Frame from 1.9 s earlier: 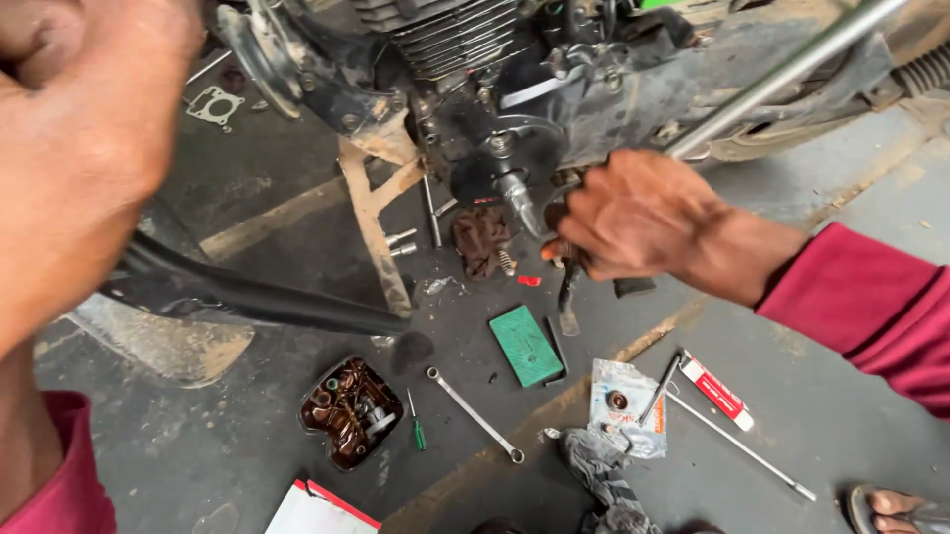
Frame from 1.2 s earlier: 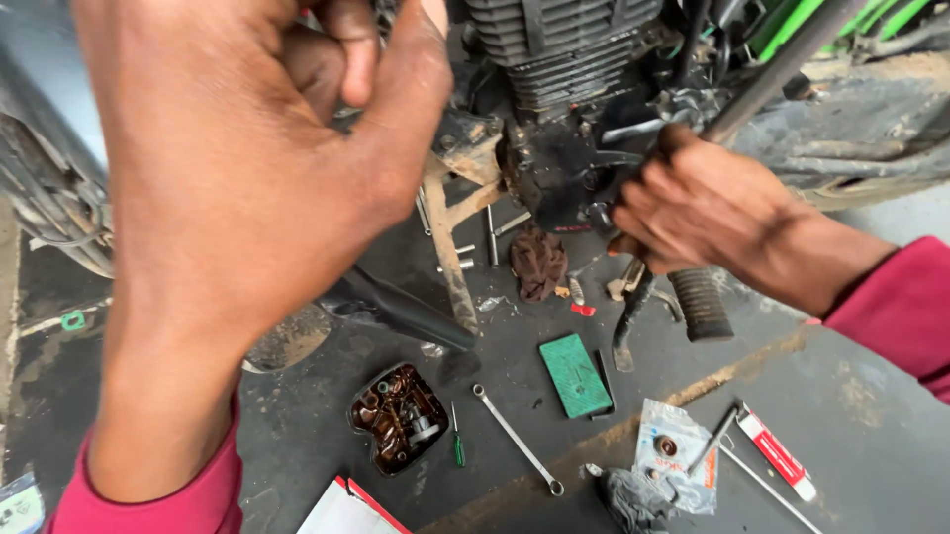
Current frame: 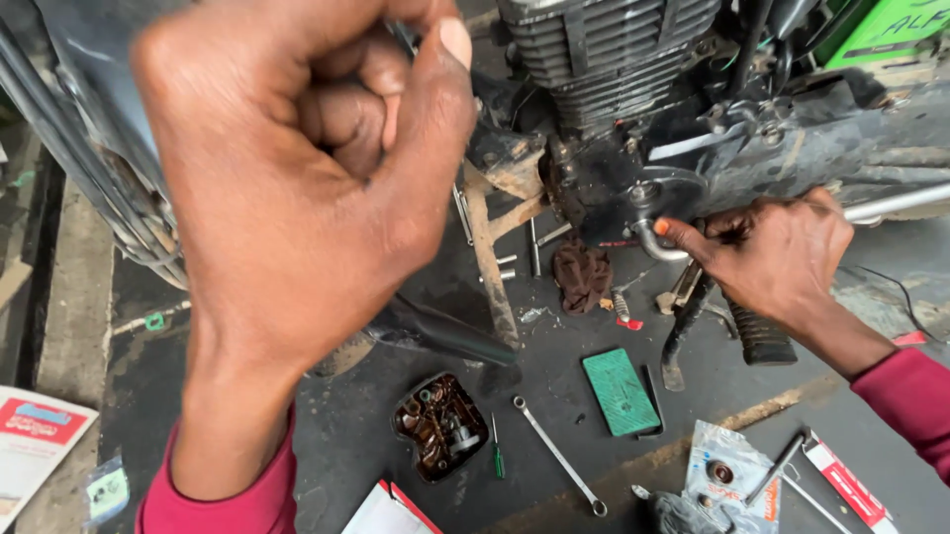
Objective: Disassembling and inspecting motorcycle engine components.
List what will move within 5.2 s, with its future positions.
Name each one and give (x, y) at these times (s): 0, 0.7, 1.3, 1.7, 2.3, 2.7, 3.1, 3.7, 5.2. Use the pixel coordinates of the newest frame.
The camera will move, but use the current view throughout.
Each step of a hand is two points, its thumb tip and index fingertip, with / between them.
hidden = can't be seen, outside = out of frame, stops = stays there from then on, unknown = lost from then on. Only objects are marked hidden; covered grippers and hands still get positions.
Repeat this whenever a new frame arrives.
L-shaped steel socket wrench: (816, 220) (730, 275) (727, 258) (740, 281) (748, 264) (677, 264) (754, 261) (765, 248) (765, 248)
left hand: (449, 35)/(444, 34) (448, 52)/(443, 55) (438, 72)/(422, 50) unknown
right hand: (665, 239)/(720, 236) (692, 250)/(684, 274) (673, 257)/(677, 253) (672, 274)/(667, 255) (699, 263)/(706, 242) (695, 258)/(719, 252) (659, 274)/(658, 254) (491, 337)/(477, 275) (487, 338)/(471, 289)

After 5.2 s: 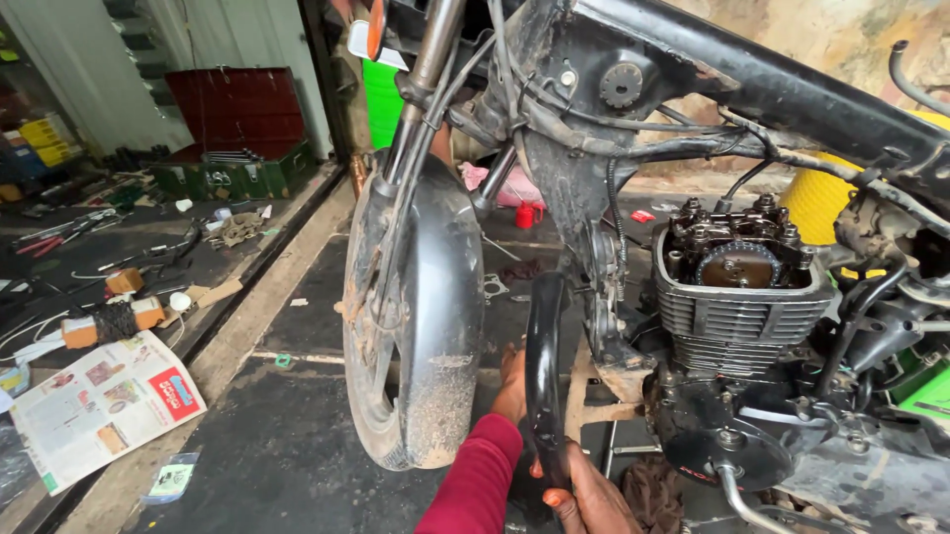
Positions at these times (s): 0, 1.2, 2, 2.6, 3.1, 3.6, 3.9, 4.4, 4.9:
T-handle socket wrench: (600, 260) (600, 260) (676, 409) (729, 512) (787, 475) outside (745, 473) (764, 464) (759, 468)
left hand: (525, 337)/(525, 344) (70, 139)/outside unknown

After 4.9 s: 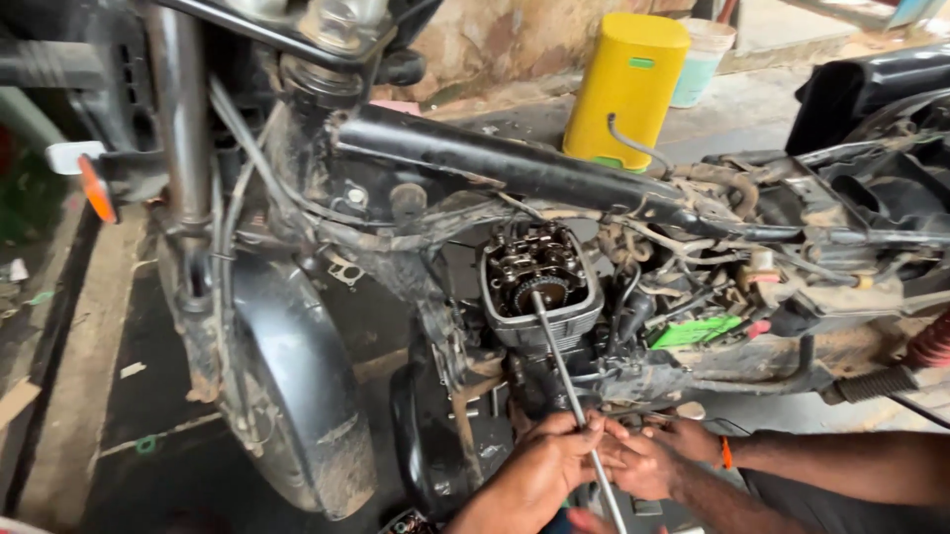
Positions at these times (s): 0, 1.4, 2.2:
T-handle socket wrench: (580, 418) (571, 413) (567, 404)
left hand: (594, 422)/(616, 436) (575, 414)/(590, 412) (568, 414)/(589, 423)
right hand: (645, 430)/(624, 428) (641, 446)/(632, 440) (650, 445)/(649, 441)

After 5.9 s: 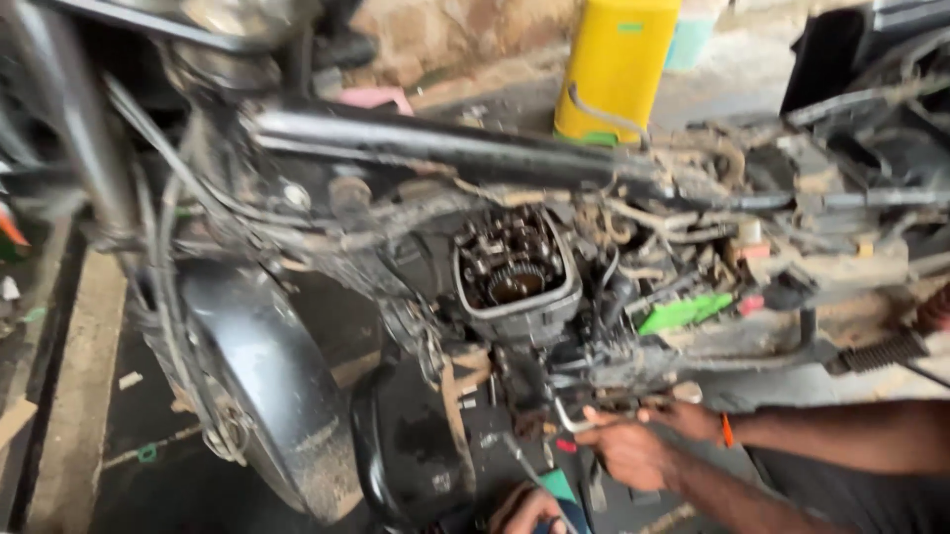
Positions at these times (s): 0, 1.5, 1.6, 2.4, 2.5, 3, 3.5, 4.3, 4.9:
L-shaped steel socket wrench: (606, 421) (606, 421) (606, 421) (597, 419) (599, 420) (623, 395) (625, 443) (617, 437) (664, 408)
left hand: (560, 516)/(555, 500) (523, 422)/(511, 423) (518, 417)/(510, 421) (558, 436)/(568, 424) (550, 427)/(566, 430) (624, 409)/(608, 392) (652, 453)/(633, 425) (635, 450)/(629, 445) (657, 427)/(635, 424)

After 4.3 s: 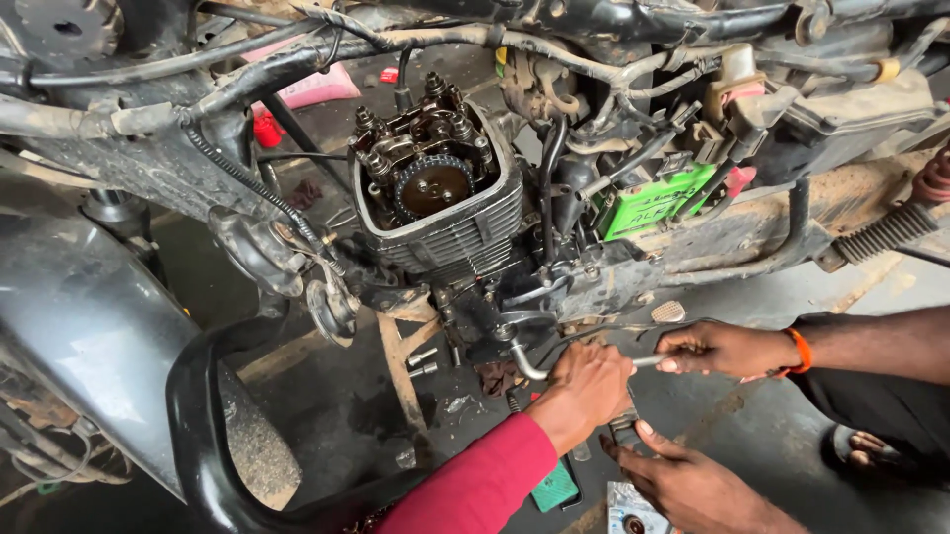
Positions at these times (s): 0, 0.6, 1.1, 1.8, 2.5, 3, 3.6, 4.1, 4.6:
L-shaped steel socket wrench: (609, 365) (657, 324) (632, 287) (493, 326) (667, 320) (635, 380) (652, 306) (661, 325) (449, 353)
left hand: (628, 378)/(620, 375) (654, 345)/(628, 347) (624, 322)/(601, 353) (529, 354)/(523, 358) (646, 343)/(624, 372) (665, 385)/(627, 388) (652, 338)/(628, 355) (662, 347)/(613, 365) (490, 328)/(480, 379)
right hand: (655, 485)/(634, 449) (648, 475)/(648, 454) (712, 406)/(693, 399) (693, 439)/(653, 419) (677, 447)/(636, 417) (683, 442)/(642, 406) (692, 450)/(645, 409) (700, 459)/(647, 420) (755, 442)/(695, 412)

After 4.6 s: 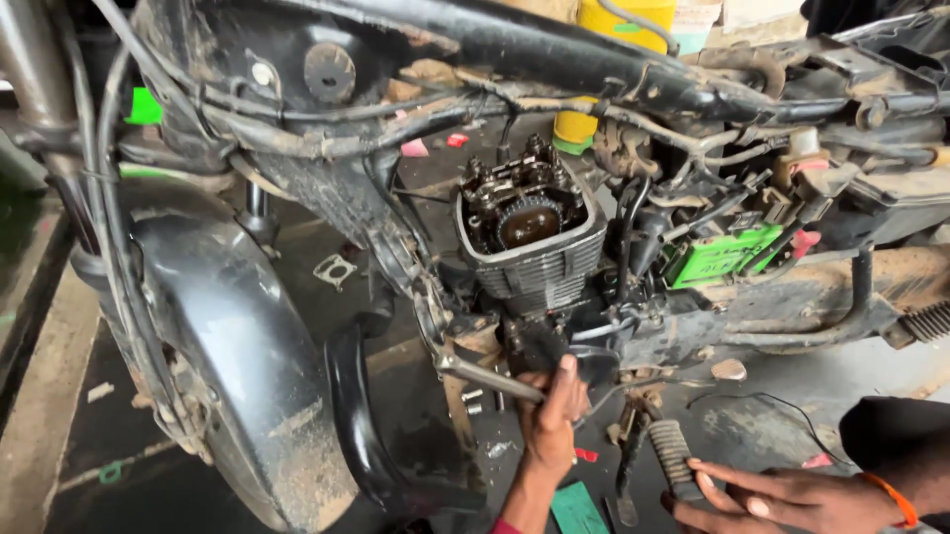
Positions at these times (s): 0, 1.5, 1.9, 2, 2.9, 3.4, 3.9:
L-shaped steel socket wrench: (508, 386) (518, 443) (510, 446) (506, 444) (499, 448) (607, 431) (507, 478)
T-handle socket wrench: hidden hidden hidden (643, 369) (617, 372) (619, 379) (621, 386)
left hand: (561, 360)/(547, 407) (588, 437)/(575, 436) (594, 452)/(581, 441) (599, 448)/(585, 424) (571, 418)/(559, 387) (570, 434)/(551, 419) (554, 444)/(554, 439)

